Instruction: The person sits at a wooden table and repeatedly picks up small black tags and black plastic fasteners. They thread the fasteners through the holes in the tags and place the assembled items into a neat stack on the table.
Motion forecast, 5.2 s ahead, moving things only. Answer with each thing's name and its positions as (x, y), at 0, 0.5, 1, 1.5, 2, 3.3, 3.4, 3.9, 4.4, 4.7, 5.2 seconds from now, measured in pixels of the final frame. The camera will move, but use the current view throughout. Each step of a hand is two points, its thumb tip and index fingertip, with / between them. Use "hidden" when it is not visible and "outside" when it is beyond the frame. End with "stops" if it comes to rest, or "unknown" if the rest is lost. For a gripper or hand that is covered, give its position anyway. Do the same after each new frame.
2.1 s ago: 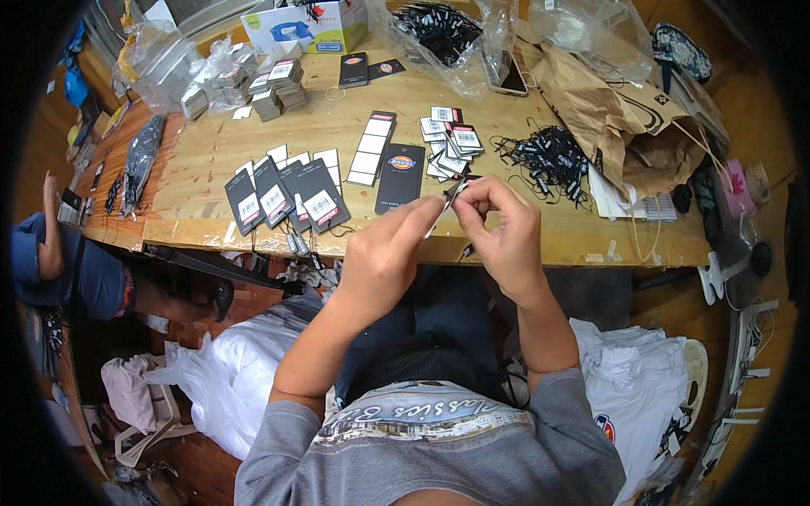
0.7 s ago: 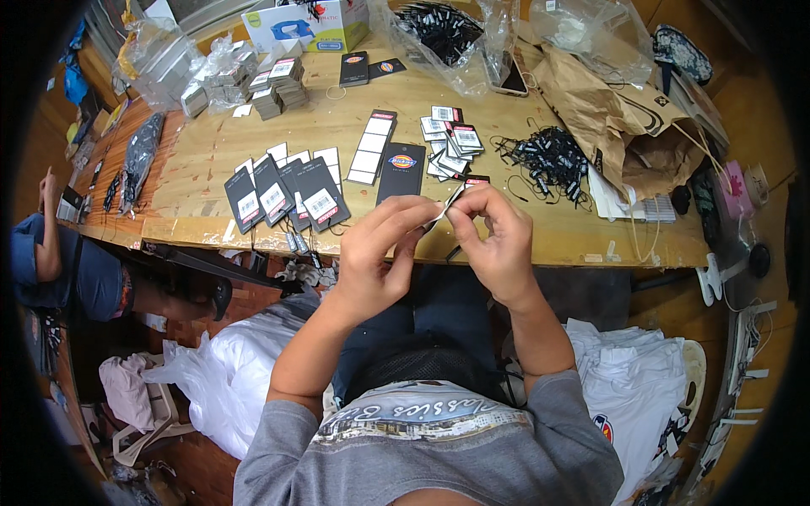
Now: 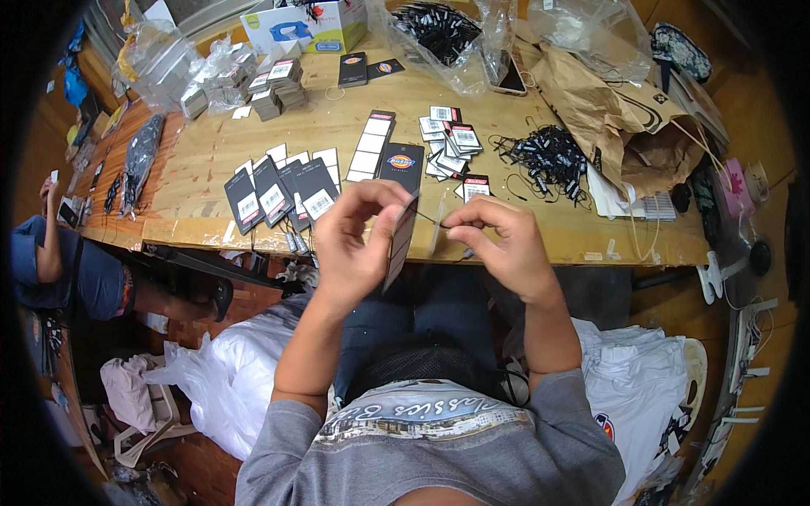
black hang tag set with barcode label: (401, 240) (424, 227) (420, 258) (424, 258) (429, 259) (201, 230) (202, 221) (226, 197) stops
black string fastener: (437, 224) (476, 212) (473, 233) (460, 234) (473, 241) (252, 259) (236, 254) hidden hidden hidden hidden
long white tag with red header: (371, 147) (371, 147) (371, 147) (371, 147) (371, 147) (371, 147) (371, 147) (370, 147) (369, 137) (379, 123) (383, 197)
black Dickies logo tag: (401, 171) (401, 171) (401, 171) (401, 171) (401, 171) (401, 171) (401, 171) (395, 179) (396, 159) (410, 136) (409, 182)
left hand: (399, 210)/(396, 205) (367, 211)/(360, 211) (427, 230)/(435, 221) (442, 241)/(437, 208) (456, 271)/(437, 189) (199, 228)/(217, 224) (198, 214)/(213, 211) (363, 151)/(370, 109) (368, 136)/(372, 92) (385, 104)/(383, 85) (392, 144)/(394, 137)
right hand: (453, 233)/(453, 224) (483, 231)/(484, 216) (486, 236)/(485, 220) (478, 238)/(477, 223) (487, 240)/(487, 228) (290, 287)/(285, 289) (269, 301)/(265, 303) (402, 193)/(407, 150) (397, 158)/(394, 126) (419, 108)/(424, 93) (480, 186)/(488, 166)

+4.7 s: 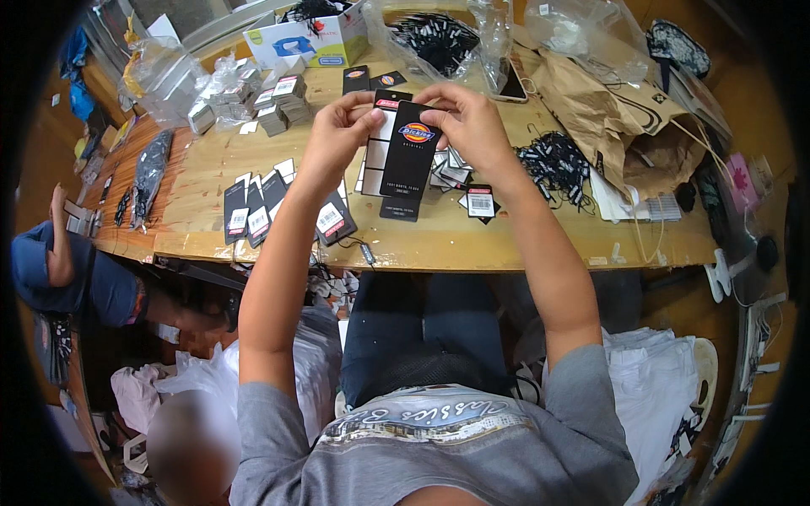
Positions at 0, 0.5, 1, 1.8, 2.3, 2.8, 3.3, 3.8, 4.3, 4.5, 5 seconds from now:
long white tag with red header: (380, 139) (386, 211) (417, 235) (478, 249) (440, 319) (392, 220) (402, 223) (411, 227) (420, 230) (413, 232) (419, 228)
black Dickies logo tag: (410, 152) (409, 195) (439, 236) (508, 241) (476, 304) (407, 239) (428, 241) (427, 236) (425, 230) (429, 225) (444, 217)
small barcode tag: (480, 201) (482, 197) (441, 215) (518, 224) (486, 292) (441, 229) (437, 235) (445, 226) (456, 211) (440, 229) (444, 228)
black string fastener: hidden hidden hidden (517, 173) (531, 231) (504, 250) (478, 267) (473, 262) (468, 256) (458, 262) (451, 270)
left hand: (386, 120)/(384, 100) (394, 159)/(397, 152) (433, 207)/(434, 195) (513, 210)/(519, 204) (477, 275)/(486, 265) (426, 228)/(409, 207) (426, 238)/(434, 221) (415, 242)/(439, 220) (424, 238)/(433, 201) (422, 231)/(419, 205) (414, 240)/(433, 215)
right hand: (419, 122)/(423, 107) (483, 196)/(490, 175) (514, 178)/(520, 175) (528, 161)/(516, 167) (607, 150)/(589, 148) (456, 226)/(460, 228) (456, 234)/(460, 231) (458, 227)/(463, 224) (463, 209)/(470, 206) (456, 224)/(467, 220) (459, 232)/(468, 227)

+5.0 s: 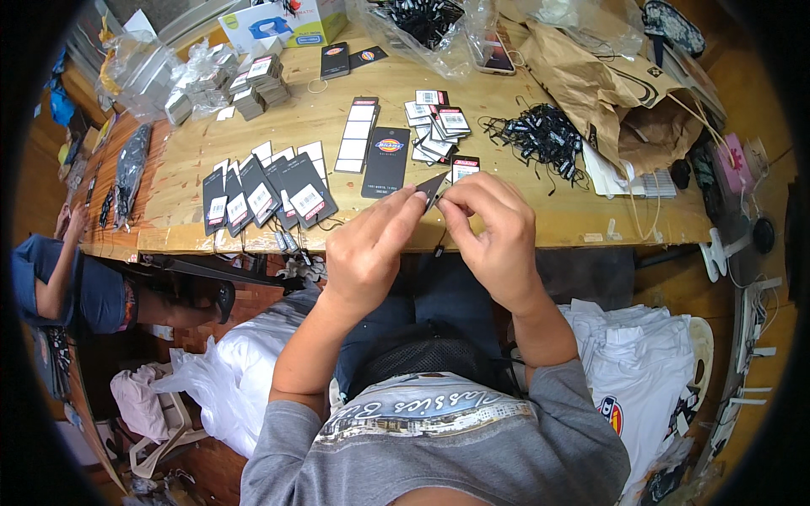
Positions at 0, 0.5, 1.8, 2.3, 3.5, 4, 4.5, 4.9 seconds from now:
long white tag with red header: (400, 205) (406, 199) (412, 226) (408, 219) (421, 265) (455, 312) (431, 316) (348, 273)
black Dickies logo tag: (428, 191) (422, 197) (422, 218) (432, 234) (427, 259) (454, 301) (443, 301) (209, 271)
small barcode tag: (430, 204) (434, 202) (426, 216) (434, 217) hidden (448, 279) (439, 278) (356, 257)
black string fastener: (439, 249) (442, 247) (427, 250) (462, 219) (466, 228) (445, 230) (445, 231) (272, 277)
left hand: (398, 219)/(417, 190) (394, 208)/(408, 181) (416, 212)/(417, 206) (317, 188)/(326, 180) (458, 237)/(450, 182) (447, 275)/(480, 268) (446, 277)/(454, 267) (200, 271)/(215, 257)
right hand: (446, 208)/(455, 202) (445, 202)/(455, 197) (431, 221)/(439, 214) (461, 219)/(457, 211) (475, 212)/(475, 213) (457, 214)/(461, 209) (443, 214)/(449, 210) (313, 299)/(306, 303)

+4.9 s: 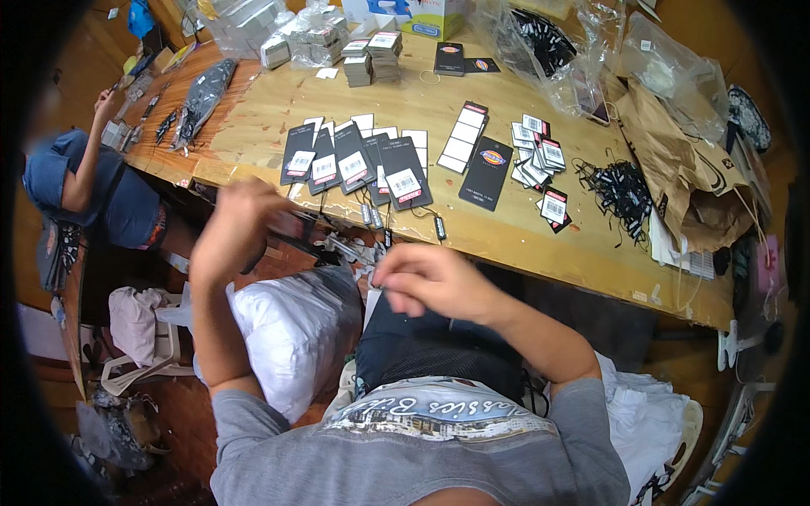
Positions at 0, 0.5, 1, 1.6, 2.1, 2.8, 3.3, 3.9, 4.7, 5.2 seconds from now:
long white tag with red header: (427, 266) (344, 186) (283, 126) stops
black Dickies logo tag: (281, 223) (275, 181) (273, 150) stops
small barcode tag: (434, 251) (343, 198) (274, 158) stops
long white tag with red header: (463, 137) (463, 137) (458, 138) (469, 112) (505, 165) (509, 221) (502, 226) (528, 205) (522, 241) (484, 292)
black Dickies logo tag: (486, 173) (486, 173) (478, 173) (491, 146) (518, 171) (521, 231) (512, 231) (537, 213) (535, 243) (517, 291)
small barcode tag: (553, 206) (553, 206) (553, 206) (553, 206) (553, 206) (515, 203) (497, 209) (524, 187) (532, 220) (517, 272)
left hand: (266, 220)/(287, 211) (297, 140)/(308, 132) (450, 148)/(465, 101) (471, 100)/(466, 75) (511, 129)/(509, 122) (523, 198)/(519, 174) (510, 204)/(505, 181) (534, 181)/(538, 159) (548, 218)/(558, 207) (530, 270)/(539, 262)
right hand: (389, 281)/(380, 283) (364, 283)/(355, 272) (481, 180)/(499, 141) (496, 128)/(506, 113) (553, 162)/(564, 156) (529, 195)/(546, 184) (603, 134)/(603, 131) (625, 122)/(621, 123) (560, 207)/(539, 180) (543, 251)/(528, 229)

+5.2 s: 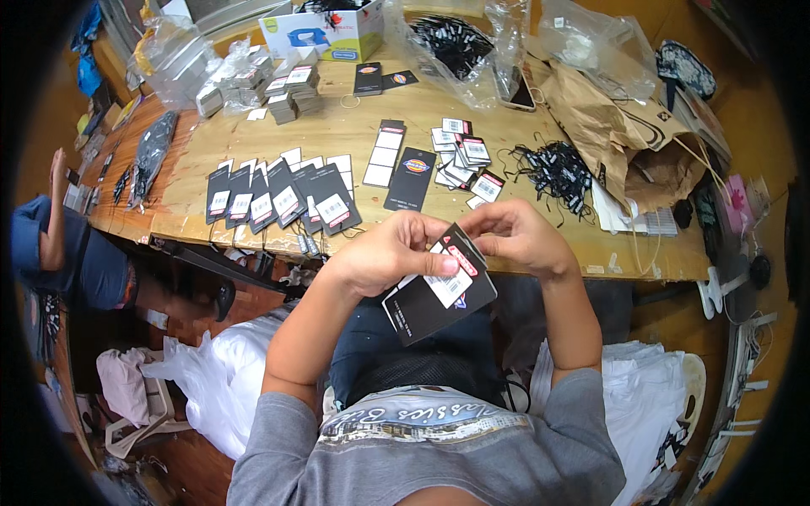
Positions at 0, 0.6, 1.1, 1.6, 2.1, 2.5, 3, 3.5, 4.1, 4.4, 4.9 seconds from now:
long white tag with red header: (408, 297) (396, 315) (379, 318) (427, 299) (431, 253) (383, 218) (400, 220) (418, 221) (418, 219) (432, 220) (425, 217)
black Dickies logo tag: (443, 291) (423, 307) (403, 310) (437, 287) (438, 248) (400, 228) (417, 217) (431, 213) (444, 212) (445, 212) (452, 226)
small barcode tag: (451, 273) (430, 290) (409, 290) (426, 259) (429, 229) (424, 210) (436, 207) (446, 205) (457, 218) stops
black string fastener: hidden hidden (462, 240) (462, 248) (462, 256) (462, 264) (445, 257) (450, 262) (462, 259) stops
left hand: (455, 269)/(468, 260) (432, 283)/(446, 269) (407, 287)/(429, 267) (420, 250)/(444, 234) (432, 229)/(431, 195) (422, 214)/(412, 192) (435, 214)/(425, 204) (439, 213)/(428, 209) (433, 223)/(434, 202) (433, 229)/(439, 208) (424, 220)/(430, 198)
right hand: (473, 248)/(455, 230) (458, 242)/(438, 210) (497, 231)/(497, 226) (550, 194)/(536, 198) (446, 239)/(444, 229) (455, 215)/(463, 208) (453, 209)/(462, 204) (452, 214)/(464, 213) (466, 216)/(480, 211) (467, 218)/(483, 215) (460, 223)/(476, 219)

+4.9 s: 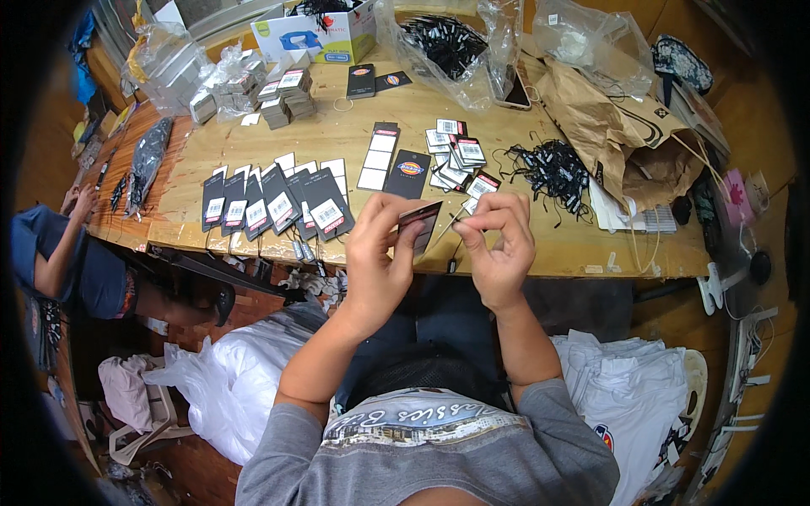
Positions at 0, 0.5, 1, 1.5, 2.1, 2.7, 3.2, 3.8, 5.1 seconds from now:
long white tag with red header: (418, 223) (437, 236) (441, 240) (428, 263) (398, 288) (407, 240) (410, 253) (419, 259) (430, 328)
black Dickies logo tag: (445, 230) (445, 232) (445, 238) (440, 247) (421, 255) (409, 242) (427, 266) hidden (435, 318)
small barcode tag: (454, 219) (452, 223) (452, 225) (446, 228) (426, 234) (419, 242) hidden hidden (432, 296)
black string fastener: (452, 264) (446, 263) (450, 264) (441, 270) (444, 267) (492, 222) (465, 234) (468, 246) (437, 251)
left hand: (417, 225)/(422, 203) (425, 237)/(436, 218) (427, 242)/(440, 224) (438, 236)/(436, 227) (409, 218)/(407, 214) (389, 214)/(391, 212) (448, 239)/(436, 211) (450, 256)/(445, 220) (433, 299)/(444, 287)
right hand: (453, 227)/(469, 223) (449, 235)/(469, 230) (455, 235)/(470, 230) (443, 237)/(460, 229) (450, 251)/(454, 251) (492, 225)/(486, 205) (479, 231)/(474, 227) (478, 240)/(478, 239) (446, 236)/(447, 235)

